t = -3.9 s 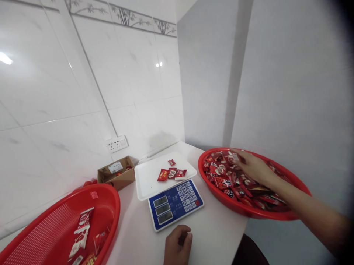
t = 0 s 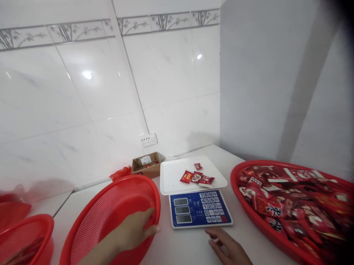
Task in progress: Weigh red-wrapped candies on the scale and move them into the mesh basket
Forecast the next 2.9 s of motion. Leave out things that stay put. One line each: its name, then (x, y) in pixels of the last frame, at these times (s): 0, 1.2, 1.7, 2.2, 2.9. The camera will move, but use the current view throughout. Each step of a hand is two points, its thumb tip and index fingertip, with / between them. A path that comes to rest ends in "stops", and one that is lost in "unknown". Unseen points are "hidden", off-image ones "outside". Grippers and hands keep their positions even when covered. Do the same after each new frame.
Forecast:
red candy with yellow lettering: (187, 177) (187, 177) (179, 181) (172, 184) hidden
dark red and white candy: (207, 180) (204, 171) (164, 183) (151, 188) (136, 194)
left hand: (158, 221)/(158, 212) (146, 178)/(149, 176) (155, 186)/(156, 177) unknown
right hand: (210, 232)/(204, 224) (203, 169)/(200, 167) (166, 176)/(164, 181) (172, 189)/(169, 183) (182, 176)/(183, 165)

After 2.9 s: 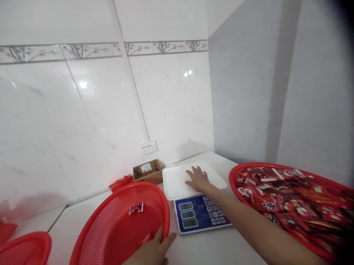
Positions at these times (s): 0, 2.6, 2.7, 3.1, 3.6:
red mesh basket: (122, 228) (147, 198) stops
right hand: (185, 182)/(185, 171) (270, 176)/(266, 175) (267, 178)/(260, 174) (268, 190)/(254, 182) (216, 165)/(215, 161)

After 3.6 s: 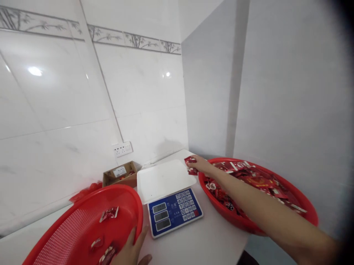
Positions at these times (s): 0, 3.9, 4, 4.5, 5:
dark red candy packet: (191, 163) (166, 175) stops
large red packet with white label: hidden (228, 162) (213, 164) (161, 184) (163, 186)
right hand: (187, 164)/(187, 161) (231, 162)/(231, 162) (215, 163)/(216, 164) (170, 183)/(166, 175) (167, 191)/(164, 187)

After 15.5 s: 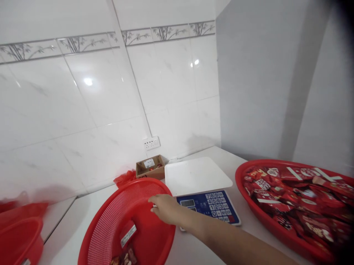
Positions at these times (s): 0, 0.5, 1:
right hand: (152, 209)/(148, 202) (153, 215)/(149, 209) (156, 234)/(147, 214)

